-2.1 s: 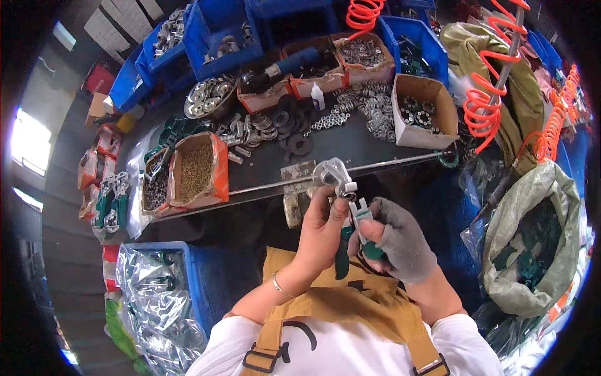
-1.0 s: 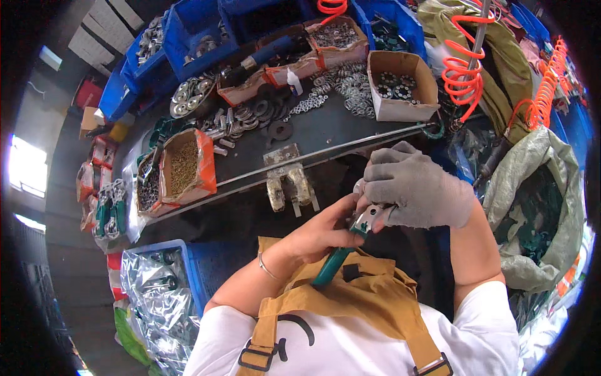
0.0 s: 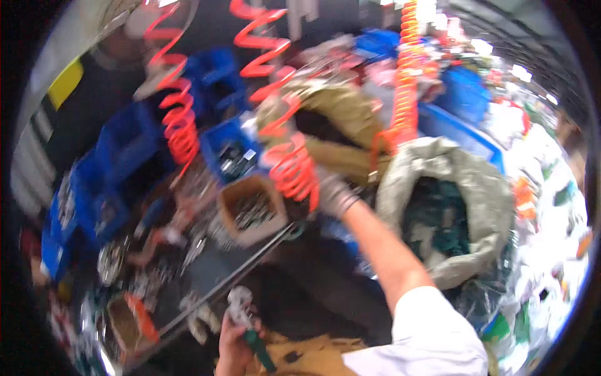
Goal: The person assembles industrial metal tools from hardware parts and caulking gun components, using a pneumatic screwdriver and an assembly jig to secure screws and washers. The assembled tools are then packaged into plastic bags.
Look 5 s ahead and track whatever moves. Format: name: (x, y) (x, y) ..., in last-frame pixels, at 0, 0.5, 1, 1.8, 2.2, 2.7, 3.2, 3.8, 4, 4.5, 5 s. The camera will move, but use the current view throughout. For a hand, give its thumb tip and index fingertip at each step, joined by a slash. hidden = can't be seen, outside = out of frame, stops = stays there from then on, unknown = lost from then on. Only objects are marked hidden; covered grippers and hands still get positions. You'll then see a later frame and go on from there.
green-handled caulking gun body: (248, 324) (210, 317) (277, 345) outside (226, 275) hidden hidden (239, 293) (222, 295) (230, 362) (161, 357)
metal rod with green hook: hidden (329, 205) (373, 333) (177, 329) hidden hidden hidden hidden hidden (256, 358) (226, 355)
left hand: (245, 325)/(247, 301) (212, 327)/(210, 307) outside/(274, 331) outside/(115, 345) (232, 293)/(224, 268) (166, 261)/(176, 232) (141, 227)/(154, 202) (246, 309)/(245, 291) (234, 315)/(230, 293) (216, 359)/(212, 332) (185, 363)/(158, 353)
right hand: (312, 184)/(305, 170) (337, 216)/(337, 206) (397, 330)/(423, 297) (265, 363)/(249, 351) (148, 26)/(149, 18) unknown

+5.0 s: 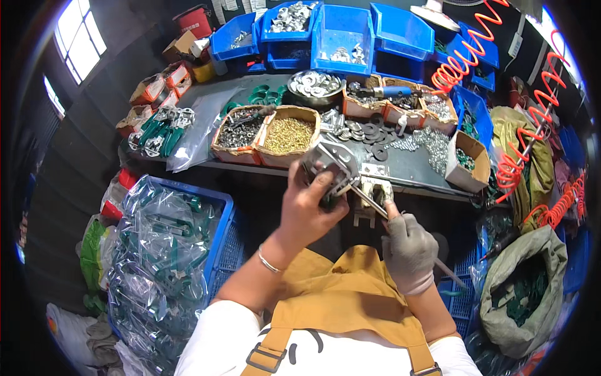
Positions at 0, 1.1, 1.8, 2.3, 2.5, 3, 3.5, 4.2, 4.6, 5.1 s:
green-handled caulking gun body: (329, 174) (347, 140) (337, 167) (377, 145) (404, 150) (421, 168) (385, 203) (381, 223) (382, 229) (382, 221)
metal rod with green hook: (394, 224) hidden hidden (399, 213) (419, 220) (431, 236) (414, 246) hidden hidden hidden
left hand: (342, 199)/(339, 168) (351, 176)/(350, 147) (358, 202)/(360, 185) (389, 180)/(400, 153) (410, 185)/(420, 155) (419, 202)/(438, 175) (395, 236)/(402, 216) (380, 261)/(401, 257) (379, 264)/(392, 258) (249, 141)/(247, 134)
right hand: (386, 228)/(385, 208) (374, 104)/(373, 101) (378, 91)/(373, 89) (432, 134)/(427, 127) (450, 182)/(457, 163) (447, 189)/(471, 165) (408, 242)/(403, 230) (376, 230)/(378, 226) (362, 130)/(356, 122) (345, 122)/(338, 121)

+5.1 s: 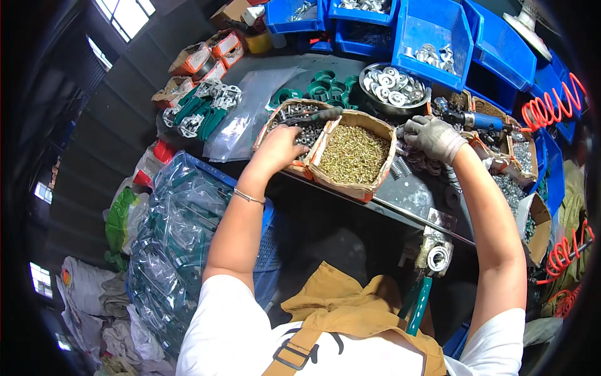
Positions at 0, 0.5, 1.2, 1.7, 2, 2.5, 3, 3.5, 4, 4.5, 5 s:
left hand: (300, 145)/(299, 135) (300, 144)/(300, 138) (300, 120)/(298, 119) (434, 253)/(430, 250) (439, 249)/(430, 245) (437, 234)/(432, 225) (444, 241)/(439, 230) (429, 253)/(440, 247) (431, 262)/(446, 246) (329, 79)/(321, 72) (323, 85)/(323, 77)
right hand: (417, 141)/(409, 137) (428, 138)/(421, 125) (431, 148)/(425, 130) (425, 146)/(426, 128) (441, 145)/(437, 126) (441, 255)/(450, 244) (450, 274)/(459, 264) (524, 234)/(531, 233) (523, 235)/(529, 231) (443, 267)/(454, 239) (451, 191)/(453, 184)

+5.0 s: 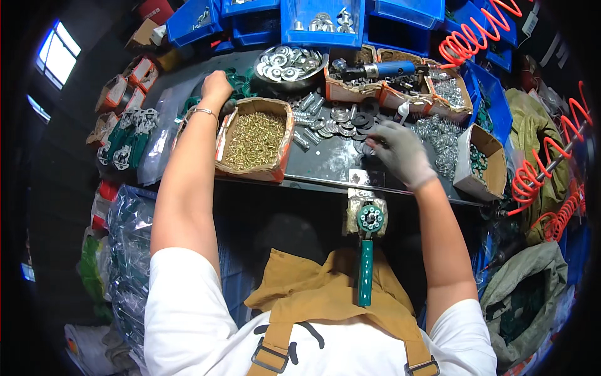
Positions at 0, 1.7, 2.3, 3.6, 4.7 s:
green round cap: (224, 83) (372, 214) stops
metal washer: (374, 143) (390, 158) (371, 219) stops
threaded silver bushing: hidden hidden hidden (346, 29) (378, 213)
small white glue bottle: (402, 113) (402, 113) (402, 113) (414, 152) (412, 206)
left hand: (226, 83)/(224, 76) (375, 238)/(359, 209) (361, 159)/(349, 152) (341, 16)/(343, 11) (370, 232)/(372, 202)
right hand: (369, 147)/(371, 139) (385, 173)/(389, 163) (385, 227)/(388, 209) (402, 157)/(409, 142) (420, 204)/(418, 196)

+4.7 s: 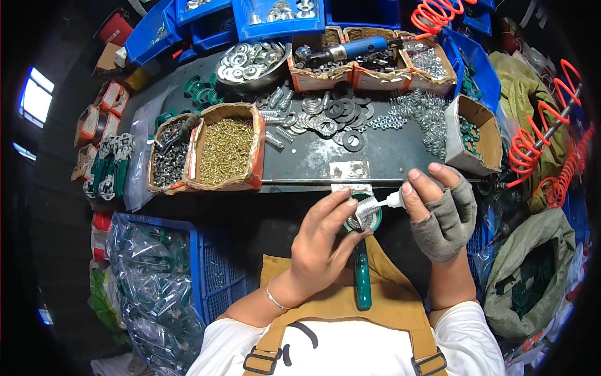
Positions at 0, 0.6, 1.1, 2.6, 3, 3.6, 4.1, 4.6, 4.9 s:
threaded silver bushing: (364, 211) (362, 212) (332, 181) (365, 216) (365, 215) (361, 219) (354, 216) stops
small white glue bottle: (402, 197) (395, 206) (383, 90) hidden (378, 94) stops
blue pneumatic ratchet screwdriver: (355, 49) (355, 49) (355, 49) (373, 59) (460, 224) (428, 229) (414, 222) (414, 218) (412, 217)
left hand: (359, 231)/(355, 202) (353, 215)/(348, 198) (332, 203)/(316, 165) (374, 204)/(379, 193) (370, 206)/(373, 191) (377, 235)/(360, 198) (385, 226)/(356, 188) (385, 224)/(353, 187) unknown
right hand: (410, 195)/(406, 189) (406, 201)/(403, 195) (374, 96)/(385, 83) (367, 60)/(353, 45) (455, 258)/(450, 217) (409, 250)/(416, 214) (397, 249)/(414, 218) (409, 249)/(418, 210) (410, 246)/(416, 207)

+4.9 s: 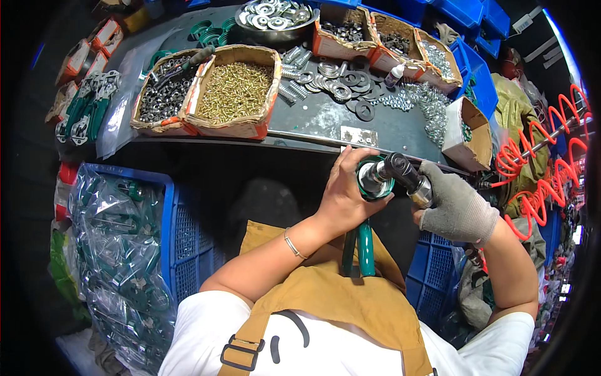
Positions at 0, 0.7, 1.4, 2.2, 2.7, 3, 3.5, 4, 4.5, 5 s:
green-handled caulking gun body: (364, 235) (363, 235) (362, 238) (366, 241) (361, 235) (362, 233) (357, 229) (355, 225) (361, 220) (361, 220)
metal rod with green hook: hidden hidden hidden hidden hidden hidden (344, 170) (353, 145) (377, 169) (377, 169)
green round cap: (375, 178) (374, 179) (380, 194) (386, 196) (378, 187) (372, 181) (369, 172) (367, 174) (365, 179) (365, 179)
blue pneumatic ratchet screwdriver: (419, 190) (421, 187) (415, 202) (356, 23) stops
right hand: (418, 216)/(424, 181) (423, 210)/(426, 177) (422, 225)/(420, 190) (353, 30)/(350, 11) (396, 210)/(402, 197) (333, 214)/(335, 212) (302, 190)/(300, 191) (353, 202)/(356, 199) (428, 66)/(431, 61) (433, 58)/(430, 55)

